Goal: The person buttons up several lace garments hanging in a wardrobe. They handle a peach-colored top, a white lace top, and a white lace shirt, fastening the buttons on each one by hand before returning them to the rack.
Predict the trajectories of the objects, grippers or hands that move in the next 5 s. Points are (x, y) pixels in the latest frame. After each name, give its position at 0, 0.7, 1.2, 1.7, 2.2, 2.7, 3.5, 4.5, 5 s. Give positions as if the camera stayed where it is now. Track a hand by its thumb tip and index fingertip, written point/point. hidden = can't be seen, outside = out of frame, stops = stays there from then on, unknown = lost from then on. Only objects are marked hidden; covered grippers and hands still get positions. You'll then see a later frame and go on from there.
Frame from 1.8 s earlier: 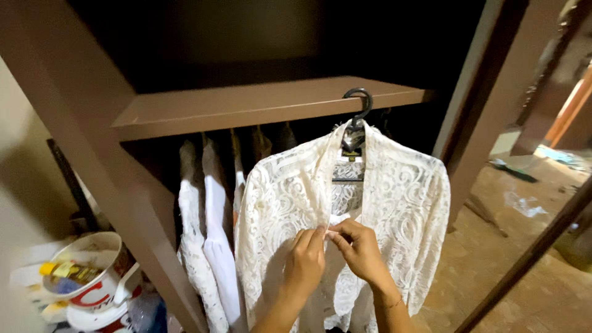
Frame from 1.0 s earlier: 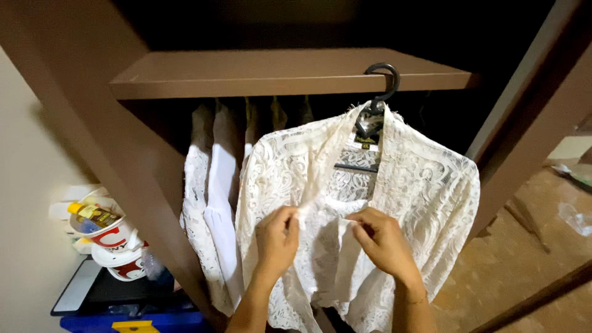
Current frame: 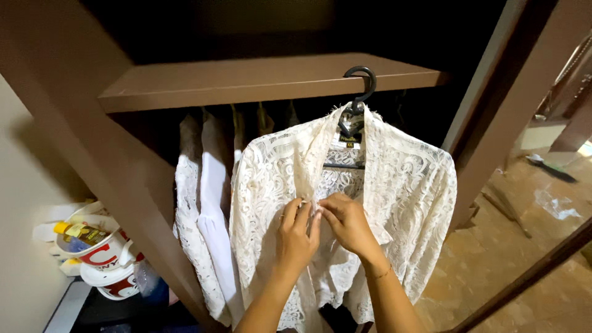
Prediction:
left hand: (316, 215)/(310, 204) (314, 207)/(311, 208) (310, 204)/(309, 213) (312, 206)/(310, 209) (316, 212)/(314, 211) (323, 217)/(323, 215) (323, 238)/(322, 233) (303, 232)/(302, 233) (300, 236)/(307, 235)
right hand: (322, 211)/(320, 205) (319, 210)/(316, 209) (320, 210)/(317, 210) (321, 210)/(317, 205) (324, 213)/(322, 212) (325, 209)/(321, 203) (321, 223)/(316, 203) (336, 215)/(340, 205) (323, 242)/(321, 231)

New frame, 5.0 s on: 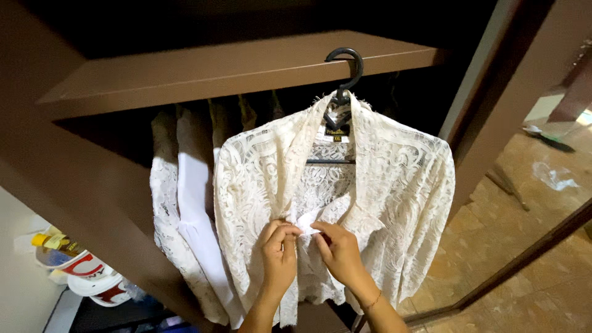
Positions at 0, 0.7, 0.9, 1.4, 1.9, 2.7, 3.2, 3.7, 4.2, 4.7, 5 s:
white lace shirt on a black hanger: (331, 202) (333, 199) (334, 201) (332, 197) (335, 198) (333, 194) (321, 204) (312, 202) (301, 199) stops
left hand: (292, 232)/(299, 232) (299, 239)/(296, 235) (289, 242)/(295, 240) (277, 253)/(270, 249) (306, 271)/(311, 260) (315, 278)/(310, 272) (314, 290)/(313, 280) (316, 301)/(315, 293) (311, 289)/(312, 282) (308, 285)/(307, 279) (314, 288)/(312, 281)
right hand: (316, 237)/(314, 226) (319, 227)/(321, 221) (328, 229)/(327, 223) (381, 245)/(394, 238) (343, 264)/(351, 256) (317, 285)/(314, 281) (330, 284)/(324, 278) (323, 294)/(322, 284) (319, 296)/(319, 293) (318, 295)/(316, 289) (322, 287)/(320, 284)

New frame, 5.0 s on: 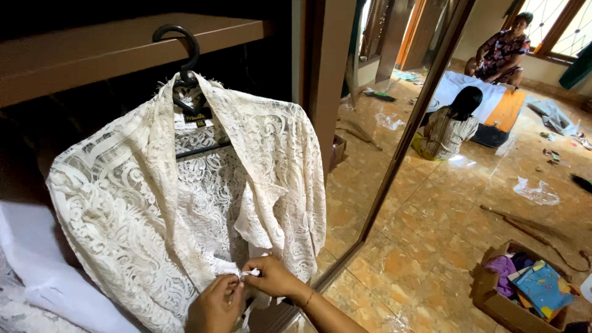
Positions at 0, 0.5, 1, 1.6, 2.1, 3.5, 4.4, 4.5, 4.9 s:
white lace shirt on a black hanger: (199, 202) (193, 202) (196, 203) (202, 201) (201, 199) (227, 195) (237, 189) (233, 195) (223, 197)
left hand: (239, 285)/(236, 279) (240, 285)/(237, 281) (234, 283)/(232, 280) (235, 281)/(231, 276) (234, 285)/(239, 282) (256, 296)/(252, 285) (227, 285)/(225, 281) (240, 297)/(237, 291) (227, 291)/(226, 286)
right hand: (246, 279)/(244, 277) (243, 283)/(243, 278) (246, 276)/(249, 271) (243, 300)/(248, 288) (247, 291)/(247, 287) (260, 289)/(257, 284) (282, 274)/(282, 268) (275, 279)/(275, 267) (250, 240)/(262, 212)

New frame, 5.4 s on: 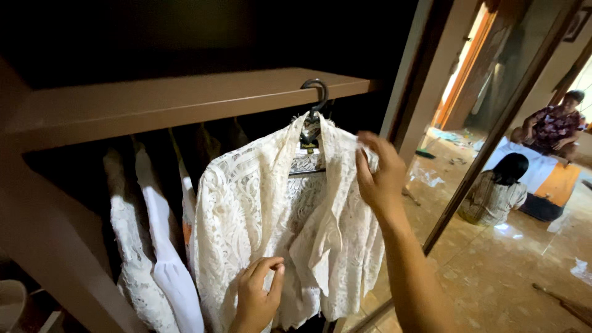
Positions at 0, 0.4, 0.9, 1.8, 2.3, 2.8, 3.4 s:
white lace shirt on a black hanger: (289, 222) (291, 207) (343, 300) outside outside (472, 330) (419, 318)
left hand: (281, 269)/(279, 261) (252, 268)/(243, 258) (289, 287)/(274, 268) (378, 331)/(374, 318) outside/(361, 326) outside (322, 323)/(301, 297)
right hand: (356, 153)/(357, 138) (337, 119)/(346, 111) (387, 241)/(395, 238) outside (528, 322)/outside (540, 277)/(564, 294) (464, 294)/(452, 273)

